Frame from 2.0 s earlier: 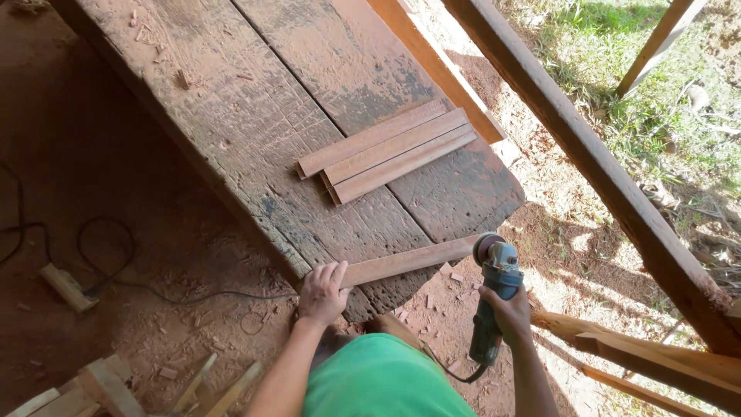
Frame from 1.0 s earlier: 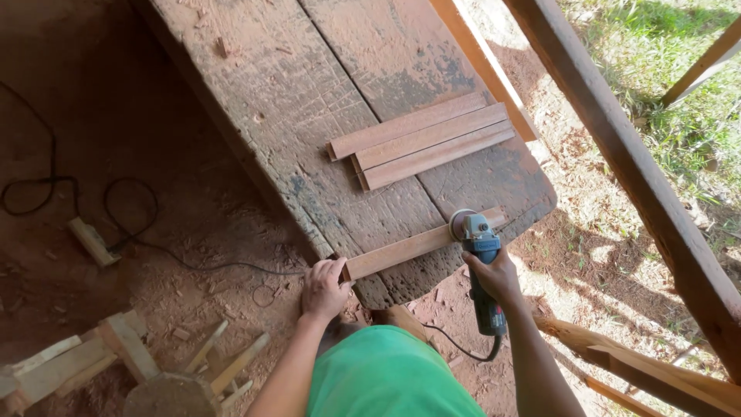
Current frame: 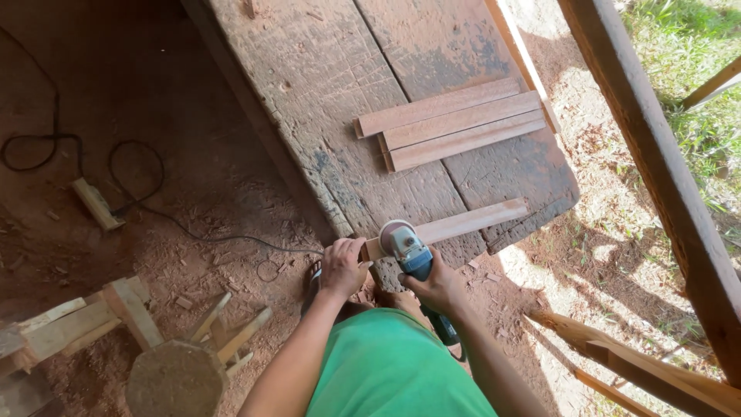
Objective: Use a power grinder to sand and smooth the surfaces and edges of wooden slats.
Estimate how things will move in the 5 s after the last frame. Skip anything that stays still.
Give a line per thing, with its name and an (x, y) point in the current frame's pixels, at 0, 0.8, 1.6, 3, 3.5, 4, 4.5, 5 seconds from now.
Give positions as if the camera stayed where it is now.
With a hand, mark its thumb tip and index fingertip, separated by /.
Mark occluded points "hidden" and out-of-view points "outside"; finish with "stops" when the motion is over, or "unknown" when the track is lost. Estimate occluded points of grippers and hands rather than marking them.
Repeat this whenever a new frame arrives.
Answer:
blue angle grinder: (420, 272) (523, 260) (543, 261) (431, 266) (403, 268) (427, 266) (511, 254) (558, 251)
right hand: (396, 279)/(419, 251) (493, 247)/(516, 247) (517, 245)/(534, 251) (399, 268)/(428, 256) (373, 277)/(401, 255) (396, 269)/(423, 253) (480, 239)/(502, 241) (534, 230)/(549, 241)

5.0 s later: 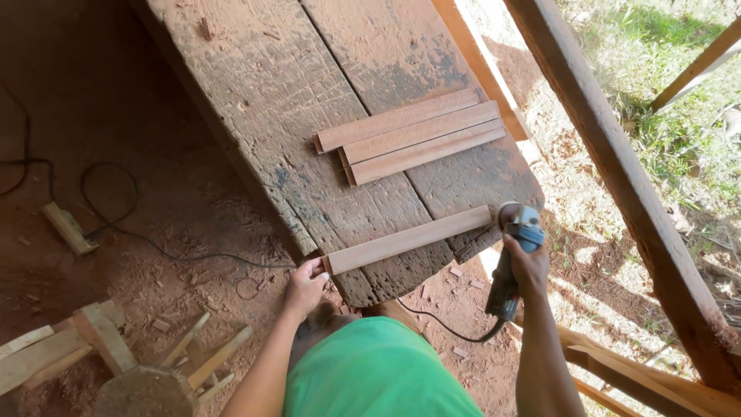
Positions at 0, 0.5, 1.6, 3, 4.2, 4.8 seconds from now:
blue angle grinder: (518, 253) (476, 264) (381, 283) (513, 346) (506, 283) (452, 278)
wooden slat: (408, 240) (407, 238) (408, 230) (393, 232) (411, 246) (409, 244)
left hand: (327, 274)/(322, 258) (325, 266)/(322, 249) (308, 240)/(326, 240) (414, 261)/(408, 255) (334, 270)/(339, 242) (335, 269)/(345, 242)
right hand: (492, 233)/(510, 243) (444, 254)/(469, 254) (352, 290)/(380, 263) (497, 345)/(507, 343) (489, 275)/(506, 269) (428, 280)/(450, 258)

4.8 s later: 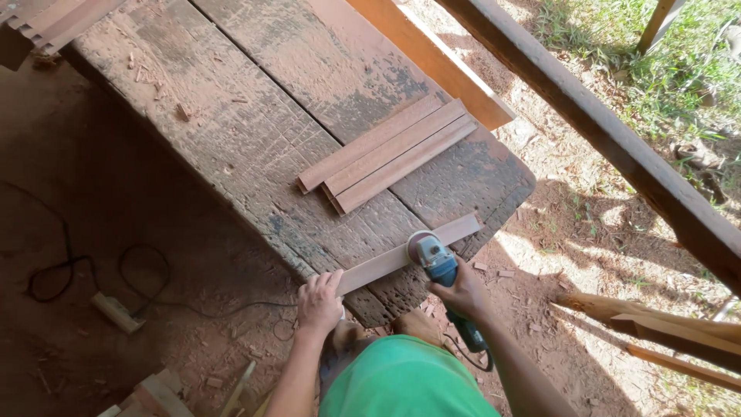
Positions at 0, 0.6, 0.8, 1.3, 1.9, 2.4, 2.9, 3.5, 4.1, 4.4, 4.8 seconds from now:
blue angle grinder: (445, 280) (433, 285) (454, 279) (486, 263) (509, 265) (447, 278) (396, 288) (383, 291) (392, 288) (411, 285) (450, 263)
wooden slat: (402, 256) (399, 259) (407, 257) (407, 255) (414, 250) (410, 249) (408, 236) stops
left hand: (337, 299)/(340, 271) (333, 302)/(335, 275) (334, 301)/(336, 274) (335, 301)/(336, 274) (349, 300)/(337, 278) (347, 297)/(338, 273) (350, 288)/(335, 266) stops
right hand: (420, 289)/(440, 260) (417, 297)/(430, 264) (438, 287)/(451, 260) (469, 267)/(482, 248) (483, 259)/(504, 252) (416, 283)/(441, 263) (366, 301)/(390, 271) (353, 304)/(377, 272) (362, 301)/(388, 271) (380, 296)/(405, 273) (417, 263)/(442, 256)

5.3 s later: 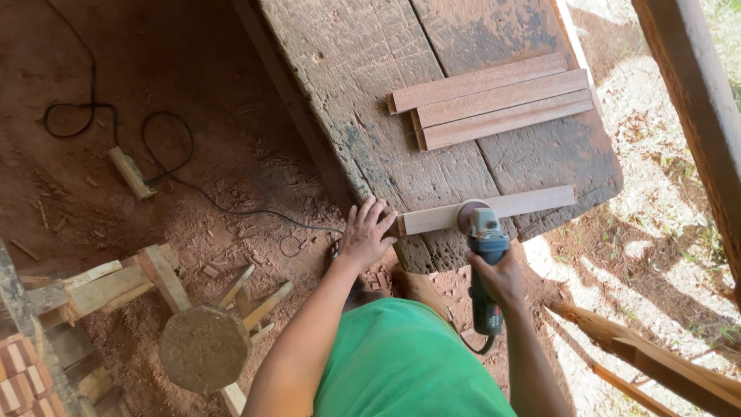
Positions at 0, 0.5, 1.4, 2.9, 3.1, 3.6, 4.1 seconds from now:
blue angle grinder: (487, 259) (446, 260) (477, 257) (440, 254) (458, 251) (495, 253) (542, 249)
right hand: (454, 253)/(481, 250) (415, 259)/(445, 243) (445, 247)/(471, 246) (410, 255)/(440, 233) (428, 249)/(456, 233) (464, 247)/(490, 239) (512, 237)/(534, 237)

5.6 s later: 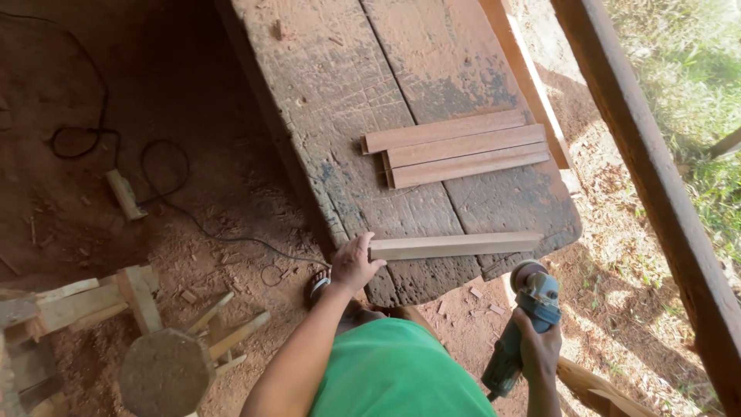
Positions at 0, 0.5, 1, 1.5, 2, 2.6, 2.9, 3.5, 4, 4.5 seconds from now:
blue angle grinder: (530, 321) (451, 295) (416, 281) (441, 285) (550, 289) (502, 308) (436, 298) (412, 292) (438, 292) (529, 291)
left hand: (383, 259)/(372, 240) (374, 258)/(374, 241) (373, 256)/(377, 242) (374, 258)/(373, 240) (374, 262)/(368, 242) (364, 244)/(363, 240) (359, 241)/(364, 239) (366, 242)/(370, 246) (363, 242)/(368, 245) (356, 242)/(357, 244)
right hand: (514, 312)/(531, 308) (430, 301)/(448, 282) (398, 292)/(414, 267) (407, 289)/(436, 273) (525, 272)/(543, 279) (482, 305)/(500, 292) (417, 307)/(432, 284) (394, 303)/(411, 272) (419, 299)/(434, 277) (504, 279)/(525, 282)

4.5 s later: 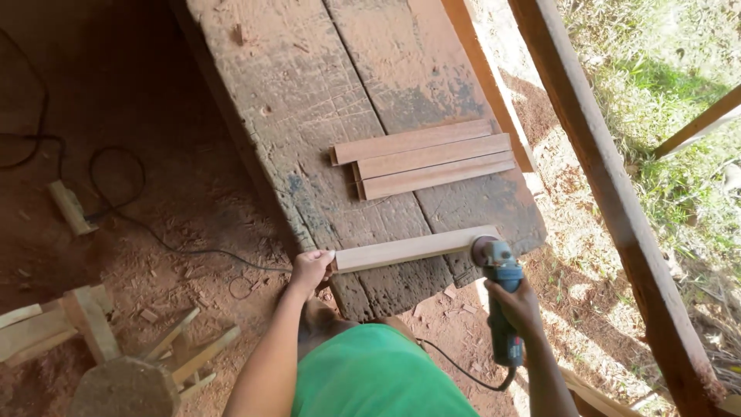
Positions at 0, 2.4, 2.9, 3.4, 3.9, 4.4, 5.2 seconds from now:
blue angle grinder: (502, 290) (508, 347) (515, 316) (515, 281) (481, 281) (429, 281) (490, 275)
wooden slat: (416, 248) (320, 83) stops
wooden slat: (438, 175) (467, 184) (424, 243) (417, 246) (412, 246) (418, 238) (410, 243)
left hand: (332, 252)/(333, 254) (416, 220)/(391, 203) (344, 267)/(348, 252) (335, 271)/(341, 252) (338, 270)/(346, 254) (341, 263)/(349, 250) (345, 266)/(349, 252)
right hand: (479, 280)/(498, 281) (493, 349)/(503, 340) (498, 308)/(513, 299) (498, 271)/(512, 264) (451, 272)/(476, 267) (398, 282)/(425, 262) (458, 267)/(480, 262)

